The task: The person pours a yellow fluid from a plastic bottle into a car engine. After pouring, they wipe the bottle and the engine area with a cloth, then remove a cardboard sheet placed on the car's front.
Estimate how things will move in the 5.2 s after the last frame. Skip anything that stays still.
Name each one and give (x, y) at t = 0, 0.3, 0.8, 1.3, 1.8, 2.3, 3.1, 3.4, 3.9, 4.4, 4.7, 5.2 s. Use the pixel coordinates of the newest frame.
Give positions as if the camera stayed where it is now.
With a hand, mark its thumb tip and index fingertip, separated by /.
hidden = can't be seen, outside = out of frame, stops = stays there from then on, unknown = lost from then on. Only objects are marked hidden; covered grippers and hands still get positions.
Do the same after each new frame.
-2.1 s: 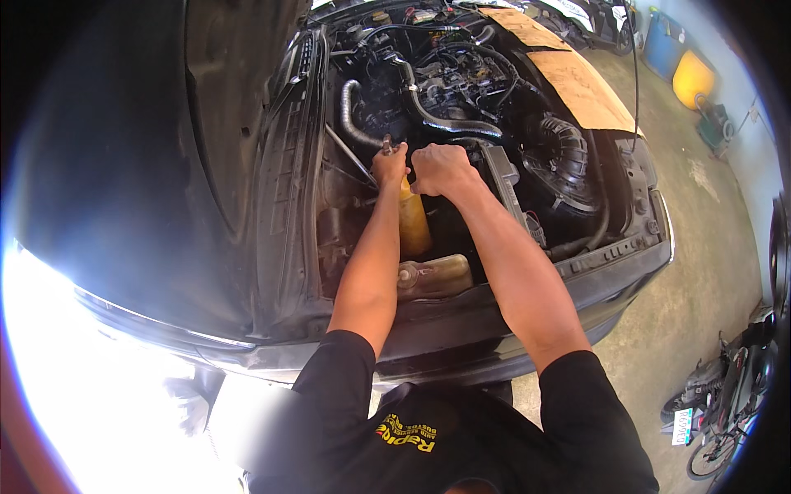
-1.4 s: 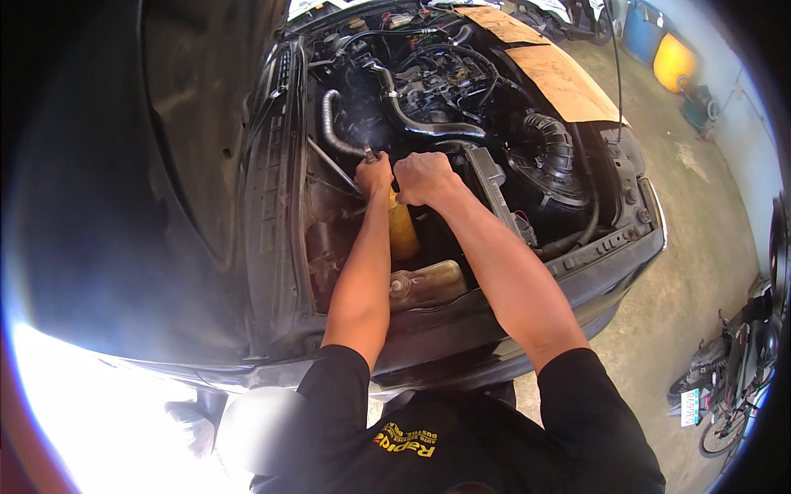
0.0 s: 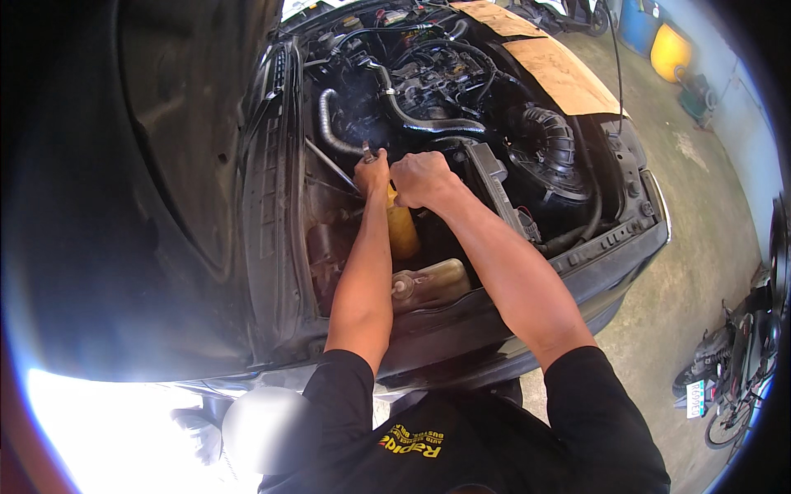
left hand: (380, 148)/(377, 159) (383, 146)/(380, 160) (373, 152)/(365, 166) (374, 149)/(367, 161) (391, 146)/(386, 155) (381, 149)/(378, 161) (392, 148)/(388, 157) (383, 150)/(382, 162) (386, 149)/(387, 165) (384, 150)/(383, 164) (394, 148)/(394, 161) (373, 155)/(372, 162)

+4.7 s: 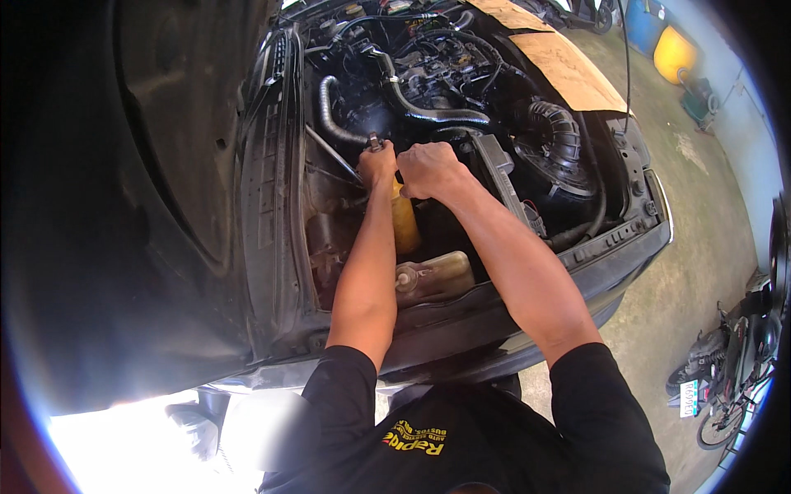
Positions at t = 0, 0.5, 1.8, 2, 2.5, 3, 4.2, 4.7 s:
yellow spray bottle: (403, 217) (382, 224) (397, 218) stops
left hand: (387, 140)/(386, 153) (365, 147)/(364, 154) (387, 142)/(384, 151) (379, 141)/(375, 152) (372, 143)/(369, 153) (365, 146)/(360, 154) (380, 139)/(374, 148) (383, 137)/(377, 147)
right hand: (406, 193)/(414, 175) (385, 201)/(391, 181) (400, 197)/(407, 177) stops

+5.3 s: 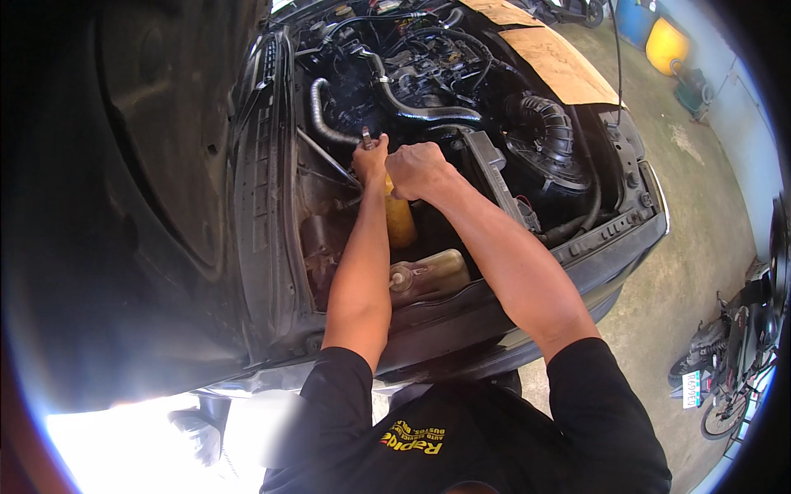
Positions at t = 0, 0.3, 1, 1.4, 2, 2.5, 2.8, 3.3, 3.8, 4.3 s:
yellow spray bottle: (397, 212) (394, 213) (388, 174) (404, 131) (554, 139) (522, 128) (526, 130) (527, 134) (530, 133) (534, 133)
left hand: (382, 134)/(377, 144) (377, 135)/(373, 144) (364, 97)/(362, 106) (324, 64)/(329, 75) (504, 65)/(502, 80) (458, 80)/(464, 94) (460, 85)/(469, 97) (469, 80)/(475, 93) (479, 75)/(483, 88) (483, 73)/(484, 88)
right hand: (398, 194)/(405, 174) (396, 195)/(403, 175) (402, 188)/(421, 166) (426, 185)/(442, 126) (570, 185)/(581, 149) (556, 161)/(550, 125) (557, 163)/(550, 128) (557, 170)/(553, 133) (558, 172)/(555, 134) (561, 170)/(561, 135)

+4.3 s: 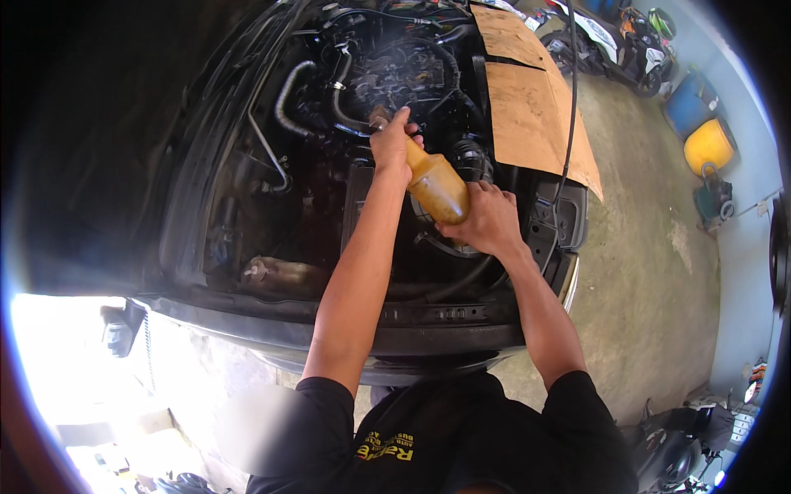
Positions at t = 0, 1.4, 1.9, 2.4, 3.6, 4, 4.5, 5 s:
yellow spray bottle: (434, 183) (284, 190) (315, 219) (315, 220) (316, 227) (313, 223) (317, 221) (276, 201)
left hand: (407, 108)/(405, 123) (249, 112)/(242, 113) (291, 142)/(294, 158) (294, 144)/(297, 158) (298, 157)/(302, 169) (305, 149)/(306, 162) (343, 156)/(338, 164) (271, 114)/(269, 107)
right hand: (443, 230)/(469, 193) (322, 199)/(331, 164) (336, 212)/(336, 181) (334, 210)/(337, 179) (345, 207)/(346, 178) (340, 203)/(343, 173) (327, 216)/(331, 185) (329, 213)/(334, 184)

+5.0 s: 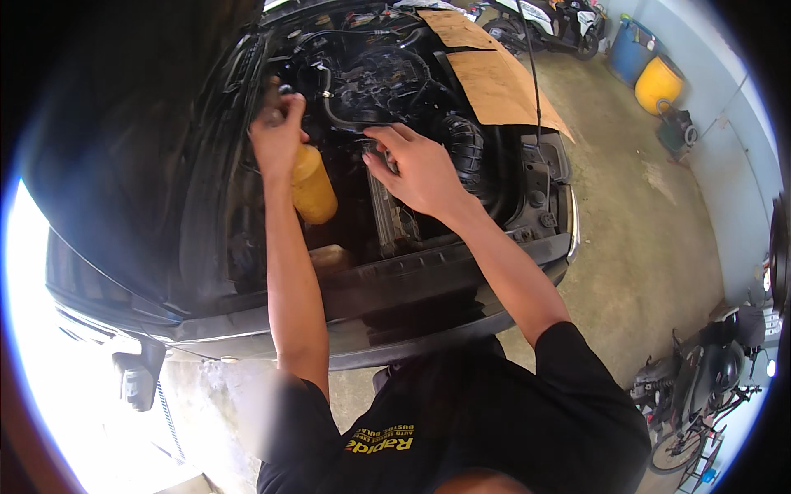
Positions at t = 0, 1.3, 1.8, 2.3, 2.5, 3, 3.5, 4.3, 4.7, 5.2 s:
yellow spray bottle: (309, 175) (710, 215) (632, 113) (542, 51) (504, 42) (462, 41) (459, 44) (459, 41) (458, 45) (475, 28)
left hand: (302, 96)/(294, 95) (723, 231)/(701, 169) (642, 150)/(607, 112) (551, 79)/(512, 71) (509, 89)/(488, 86) (496, 102)/(484, 100) (492, 101)/(481, 98) (493, 102)/(483, 100) (493, 104)/(483, 101) (482, 40)/(455, 45)
right hand: (373, 160)/(374, 136) (695, 227)/(701, 207) (641, 102)/(629, 80) (492, 16)/(486, 24) (449, 27)/(453, 34) (411, 40)/(421, 45) (407, 45)/(421, 49) (401, 38)/(416, 43) (403, 32)/(418, 41) (433, 5)/(427, 20)

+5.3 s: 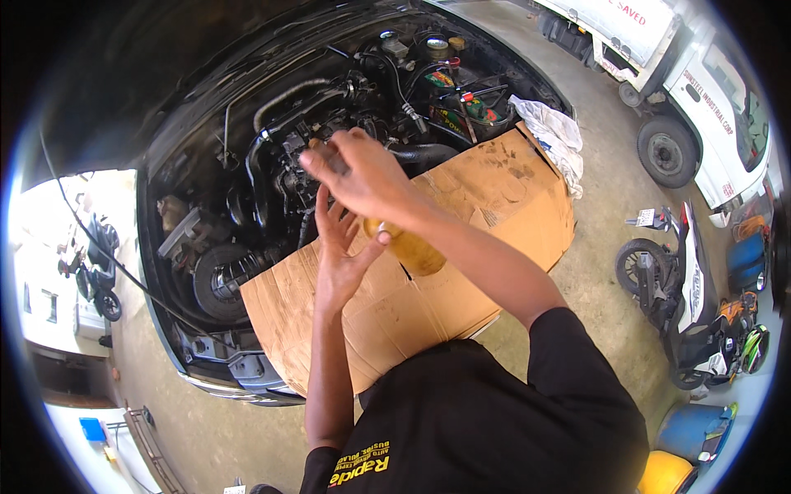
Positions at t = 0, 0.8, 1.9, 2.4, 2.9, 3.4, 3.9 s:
yellow spray bottle: (402, 241) (319, 267) (311, 261) (304, 246) (313, 246) (320, 247) (323, 245)
thin black cleaning brush: hidden hidden (359, 187) (354, 165) (335, 170) (336, 170) (352, 166)
left hand: (382, 233)/(332, 192) (319, 234)/(282, 208) (322, 204)/(321, 212) (303, 191)/(317, 197) (313, 193)/(322, 197) stops
right hand: (305, 166)/(336, 154) (500, 125)/(497, 121) (377, 160)/(379, 155) (358, 166)/(363, 163) (350, 170)/(355, 168) (349, 168)/(353, 167) (359, 166)/(364, 164)

